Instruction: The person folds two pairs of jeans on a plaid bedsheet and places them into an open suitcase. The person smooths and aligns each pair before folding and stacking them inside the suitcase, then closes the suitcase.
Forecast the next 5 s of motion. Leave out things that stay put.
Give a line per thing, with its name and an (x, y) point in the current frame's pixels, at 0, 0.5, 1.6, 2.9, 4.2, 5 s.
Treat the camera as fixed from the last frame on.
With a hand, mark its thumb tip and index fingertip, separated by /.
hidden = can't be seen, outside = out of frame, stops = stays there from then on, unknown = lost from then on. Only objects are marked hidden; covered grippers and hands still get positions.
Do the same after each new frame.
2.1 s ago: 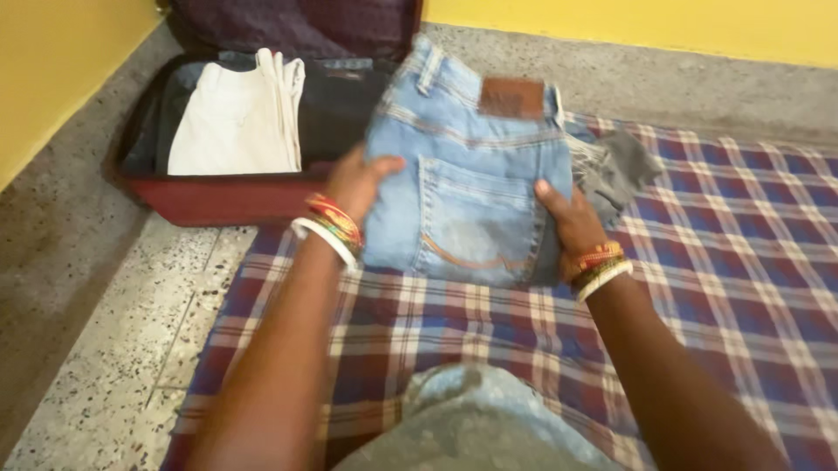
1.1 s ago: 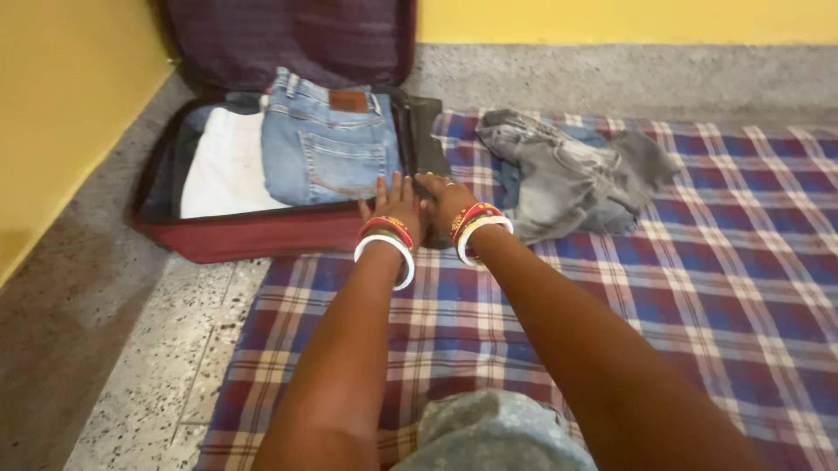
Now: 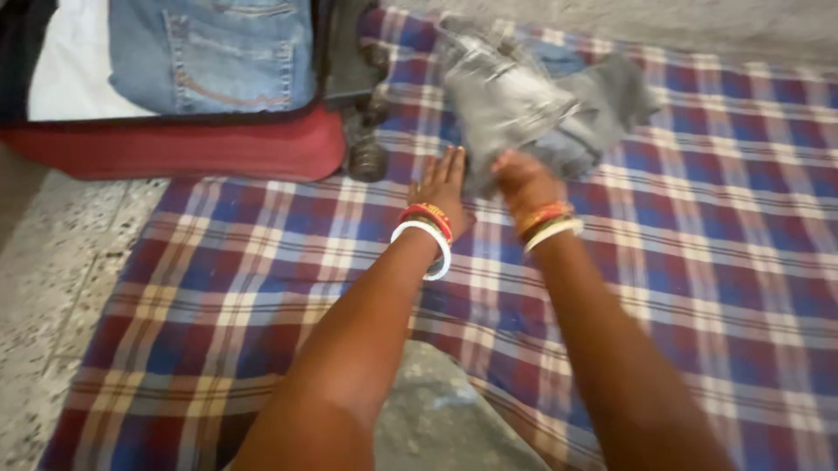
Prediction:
faded gray jeans: (537, 107) (714, 300) (527, 319) (595, 344) hidden hidden
left hand: (469, 215)/(459, 148) (632, 207)/(657, 210) (471, 251)/(438, 233) (554, 232)/(532, 206) (401, 138)/(403, 147) (471, 212)/(442, 148)
right hand: (506, 159)/(503, 152) (635, 243)/(614, 236) (463, 301)/(486, 239) (574, 232)/(590, 193) (548, 191)/(566, 186) (513, 214)/(527, 203)

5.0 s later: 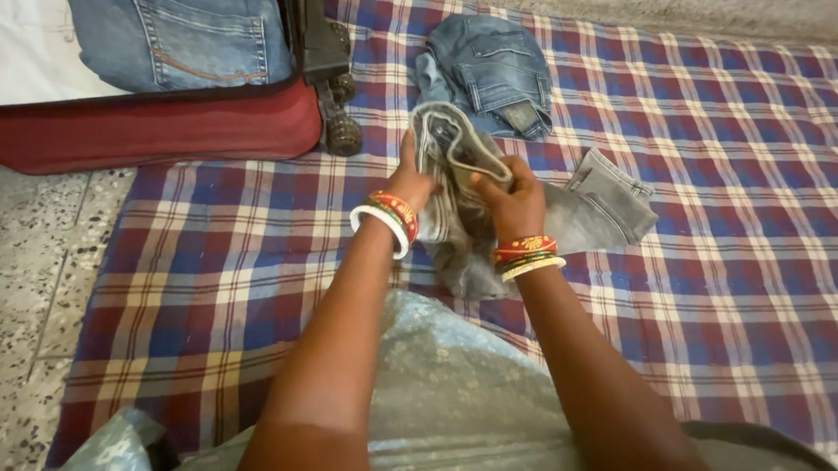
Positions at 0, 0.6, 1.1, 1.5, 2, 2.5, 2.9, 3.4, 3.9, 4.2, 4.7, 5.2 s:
faded gray jeans: (491, 209) (492, 210) (486, 185) (483, 187) (468, 181) (473, 195) (460, 200) (458, 196) (449, 213) (436, 216) (424, 218) (420, 205)
left hand: (435, 185)/(404, 128) (439, 157)/(420, 80) (417, 129)/(415, 99) (380, 103)/(356, 71) (320, 129)/(317, 113) (345, 105)/(341, 84) (301, 97)/(285, 71) (290, 103)/(273, 78) (248, 99)/(237, 70) (228, 122)/(217, 102) (196, 117)/(185, 104) (417, 202)/(425, 188)
right hand: (472, 180)/(483, 171) (474, 183)/(490, 164) (473, 200)/(481, 182) (493, 240)/(508, 211) (487, 237)/(478, 220) (444, 248)/(459, 220) (488, 215)/(472, 214) (520, 210)/(534, 192) (516, 229)/(513, 220) (475, 248)/(471, 234) (430, 273)/(432, 250) (448, 214)/(453, 194)

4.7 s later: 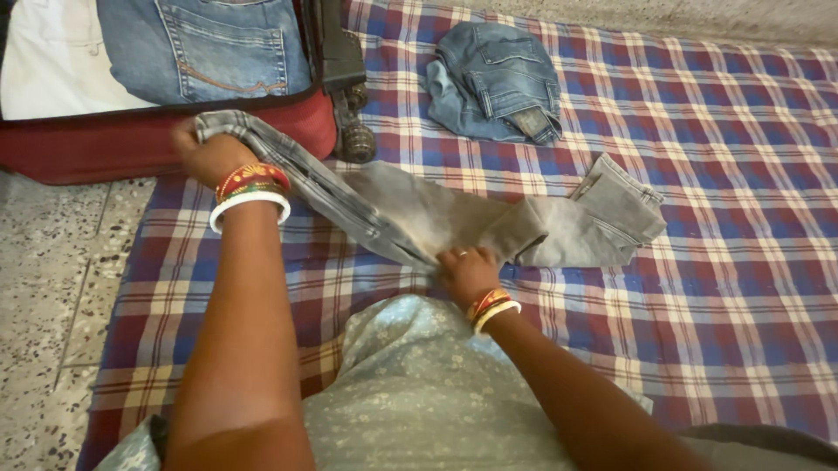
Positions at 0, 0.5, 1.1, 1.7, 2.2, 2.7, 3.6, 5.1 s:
faded gray jeans: (432, 220) (427, 207) (422, 198) (389, 208) (388, 202) (391, 199) (411, 205) (426, 214)
left hand: (207, 123)/(196, 110) (425, 205)/(432, 190) (363, 175)/(372, 168) (300, 152)/(302, 156) (269, 145)/(262, 130) (463, 142)/(453, 128) (432, 222)/(442, 214) (434, 242)/(431, 230)
right hand: (438, 274)/(440, 252) (456, 216)/(460, 196) (572, 173)/(575, 173) (497, 233)/(504, 190) (515, 192)/(512, 174) (525, 167)/(523, 153) (610, 247)/(612, 224) (642, 217)/(662, 219)

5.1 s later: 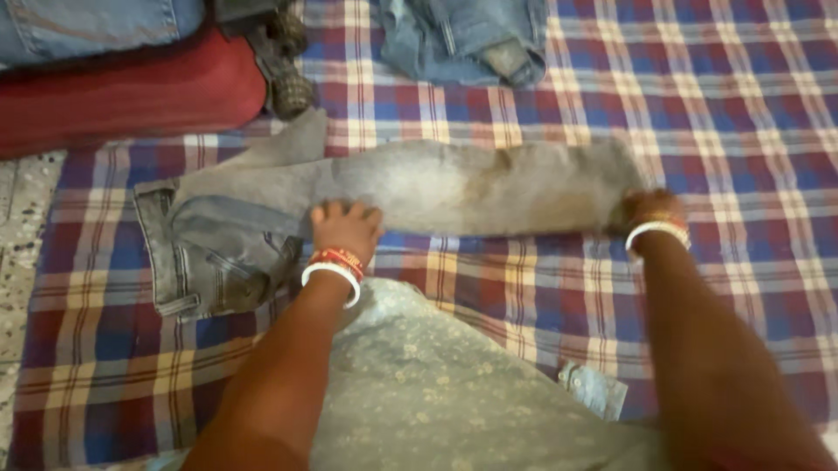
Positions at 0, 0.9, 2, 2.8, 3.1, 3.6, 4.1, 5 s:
faded gray jeans: (373, 194) (384, 214) (382, 217) (330, 223) (354, 216) (388, 209) (402, 212) (400, 211)
left hand: (381, 230)/(379, 213) (413, 241)/(393, 191) (418, 227)/(409, 188) (401, 204)/(389, 198) (418, 205)/(401, 189) (449, 229)/(433, 200) (409, 243)/(391, 207) (409, 243)/(392, 207)
right hand: (635, 183)/(659, 184) (588, 193)/(625, 172) (670, 252)/(670, 222) (468, 184)/(477, 170) (539, 195)/(553, 170) (559, 164)/(573, 152) (495, 194)/(509, 172) (535, 191)/(541, 188)

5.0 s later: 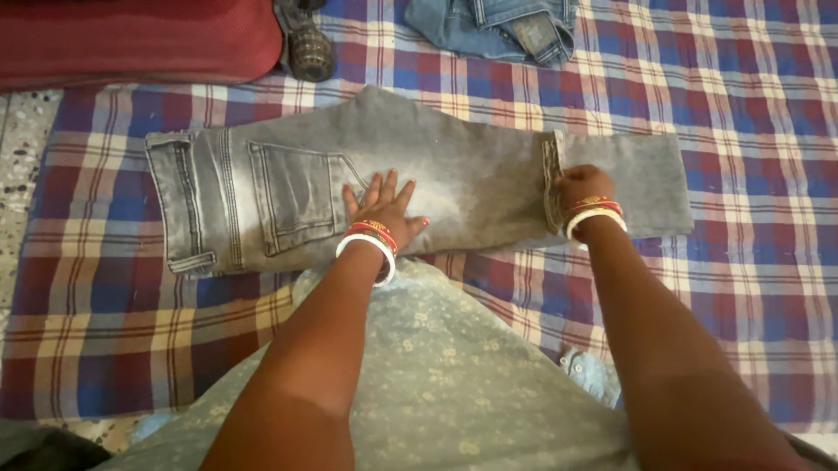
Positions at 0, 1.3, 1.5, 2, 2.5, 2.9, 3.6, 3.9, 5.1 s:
faded gray jeans: (416, 186) (403, 191) (403, 191) (398, 190) (404, 198) (413, 196) (413, 196) (418, 194) (388, 194)
left hand: (427, 218)/(412, 180) (296, 192)/(263, 165) (327, 179)/(294, 132) (355, 138)/(317, 72) (353, 134)/(363, 119) (369, 202)/(369, 175) (398, 204)/(372, 162) (397, 187)/(378, 147) (408, 201)/(373, 157)
right hand: (557, 178)/(563, 176) (447, 194)/(471, 162) (430, 137)/(444, 112) (392, 149)/(383, 130) (397, 128)/(394, 121) (365, 180)/(373, 160) (428, 174)/(442, 134) (393, 176)/(393, 139) (610, 169)/(628, 179)

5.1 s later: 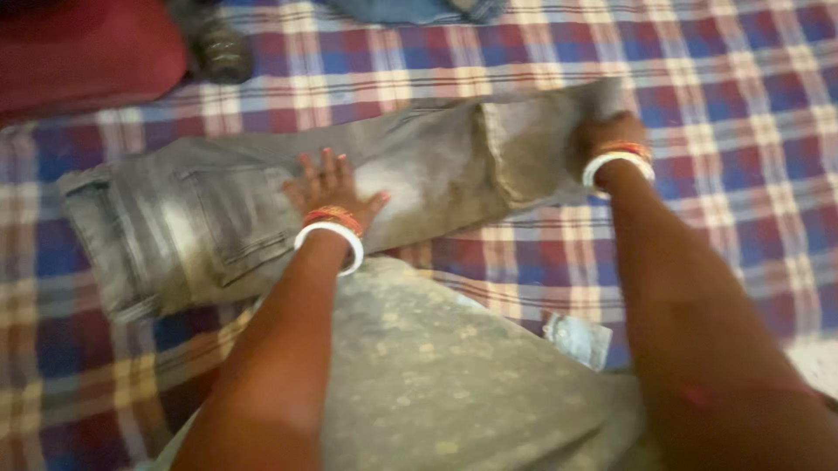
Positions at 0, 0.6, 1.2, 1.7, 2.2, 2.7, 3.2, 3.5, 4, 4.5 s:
faded gray jeans: (367, 190) (367, 179) (313, 200) (320, 206) (313, 186) (336, 188) (398, 158) (390, 155) (459, 62) (490, 134)
left hand: (388, 195)/(342, 154) (388, 195)/(347, 155) (368, 212)/(352, 167) (350, 223)/(344, 188) (401, 198)/(371, 150) (418, 203)/(390, 157) (256, 170)/(189, 165) (245, 163)/(233, 168) (439, 40)/(432, 18) (463, 239)/(471, 201)
right hand: (591, 125)/(610, 131) (588, 102)/(604, 106) (359, 166)/(364, 154) (347, 184)/(346, 180) (400, 160)/(423, 113) (512, 102)/(529, 105) (412, 147)/(439, 107) (337, 186)/(370, 117) (506, 24)/(507, 10) (558, 141)/(557, 143)

